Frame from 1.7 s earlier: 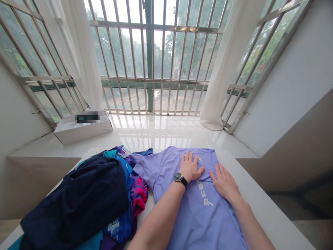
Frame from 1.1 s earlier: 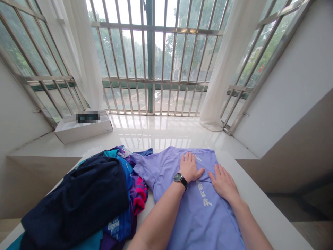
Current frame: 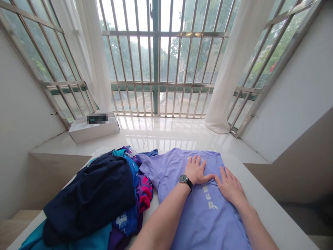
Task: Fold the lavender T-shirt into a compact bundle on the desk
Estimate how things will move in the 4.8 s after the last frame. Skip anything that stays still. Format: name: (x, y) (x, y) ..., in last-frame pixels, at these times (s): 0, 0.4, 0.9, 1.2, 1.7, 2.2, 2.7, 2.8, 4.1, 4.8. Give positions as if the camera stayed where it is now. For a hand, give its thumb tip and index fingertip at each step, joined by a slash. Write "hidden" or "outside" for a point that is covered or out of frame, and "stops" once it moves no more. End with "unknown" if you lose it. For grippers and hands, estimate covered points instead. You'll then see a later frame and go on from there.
lavender T-shirt: (200, 200) (198, 198) (200, 204) (203, 214) (200, 236) (199, 238) (200, 239) (200, 239) (206, 248) (203, 238)
left hand: (214, 175)/(207, 161) (216, 178)/(207, 161) (217, 180)/(207, 163) (216, 179)/(207, 162) (216, 175)/(208, 163) (237, 191)/(226, 175) (236, 190)/(226, 175) (234, 188)/(227, 175) (233, 185)/(226, 179) (225, 179)/(220, 168)
right hand: (216, 175)/(222, 168) (216, 174)/(223, 167) (228, 196)/(232, 181) unknown

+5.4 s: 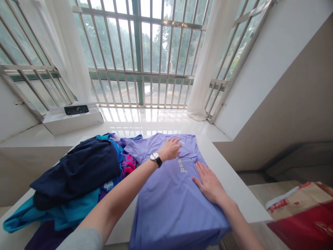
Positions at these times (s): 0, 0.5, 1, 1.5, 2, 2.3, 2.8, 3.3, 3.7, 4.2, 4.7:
lavender T-shirt: (174, 187) (172, 188) (175, 176) (175, 175) (175, 173) (174, 173) (175, 172) (178, 170) (177, 171) (178, 170) (179, 177)
left hand: (180, 153)/(181, 149) (137, 148)/(135, 145) (136, 154)/(137, 147) (137, 152)/(137, 143) (133, 150)/(130, 143) (127, 149)/(131, 143) (153, 142)/(159, 139) (152, 151)/(155, 146) (150, 152)/(151, 144) (151, 154)/(149, 144) (148, 148)/(146, 143)
right hand: (193, 178)/(194, 165) (179, 148)/(180, 142) (160, 145)/(159, 146) (161, 148)/(159, 149) (161, 149)/(159, 150) (160, 149)/(159, 150) (161, 145)/(160, 147) (158, 150)/(161, 148) (161, 150)/(162, 148) (161, 148)/(163, 148) (163, 150)/(164, 148)

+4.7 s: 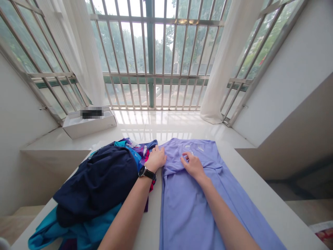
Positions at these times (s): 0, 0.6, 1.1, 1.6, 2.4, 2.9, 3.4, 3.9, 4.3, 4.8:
lavender T-shirt: (202, 190) (202, 191) (201, 184) (199, 182) (203, 185) (201, 182) (203, 184) stops
left hand: (166, 156)/(163, 149) (175, 165)/(174, 161) (175, 173)/(175, 164) (174, 163)/(179, 161) (169, 149)/(168, 147) (171, 144)/(170, 145) (172, 141)/(170, 141) (185, 160)/(182, 155) (184, 164)/(188, 164) (170, 146)/(170, 145)
right hand: (182, 158)/(182, 155) (183, 154)/(183, 158) (174, 148)/(177, 148) (178, 142)/(179, 142) (187, 149)/(190, 151) (188, 148)/(190, 149) (192, 143)/(193, 145) (190, 147)/(191, 148) stops

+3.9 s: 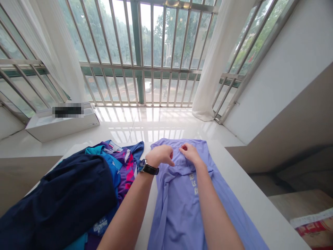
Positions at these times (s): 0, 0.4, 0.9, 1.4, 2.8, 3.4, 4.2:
lavender T-shirt: (191, 190) (192, 191) (192, 191) (191, 191) (192, 190) (189, 195) (194, 222)
left hand: (172, 165)/(170, 160) (171, 170)/(175, 170) (157, 148)/(158, 147) (153, 144)/(153, 145) (156, 143)/(155, 141) (177, 159)/(176, 149) (167, 182)/(161, 177)
right hand: (180, 149)/(181, 150) (179, 149)/(179, 149) (179, 149)/(180, 150) (179, 146)/(180, 148) (182, 145)/(182, 145) (180, 162)/(184, 151) (184, 172)/(186, 154)

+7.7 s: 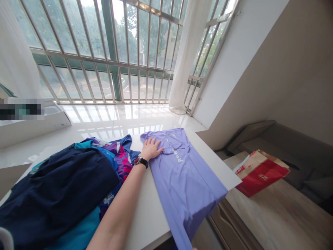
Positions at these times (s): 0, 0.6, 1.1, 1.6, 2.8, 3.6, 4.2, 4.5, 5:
lavender T-shirt: (181, 178) (180, 176) (179, 169) (181, 168) (179, 170) (178, 166) stops
left hand: (163, 149)/(160, 141) (161, 144)/(159, 141) (169, 153)/(168, 148) (169, 145)/(168, 147) (167, 144)/(169, 143) (162, 135)/(161, 134) (162, 134)/(160, 133) (160, 133)/(161, 131) (155, 132)/(154, 131)

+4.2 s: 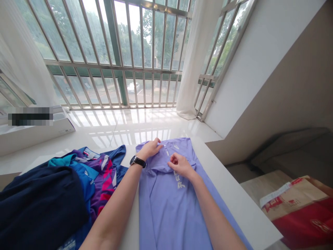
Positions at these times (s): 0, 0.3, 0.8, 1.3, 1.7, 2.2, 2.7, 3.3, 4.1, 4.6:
lavender T-shirt: (178, 191) (178, 190) (178, 190) (178, 190) (179, 190) (178, 190) (179, 190) (180, 194) (181, 198) (179, 195)
left hand: (162, 146)/(161, 144) (159, 144)/(161, 142) (153, 143)/(153, 141) (144, 145)/(144, 145) (157, 144)/(157, 144) (163, 145)/(162, 145) (163, 144)/(164, 144) (158, 143)/(159, 141) (151, 175)/(153, 170) (150, 172)/(159, 168)

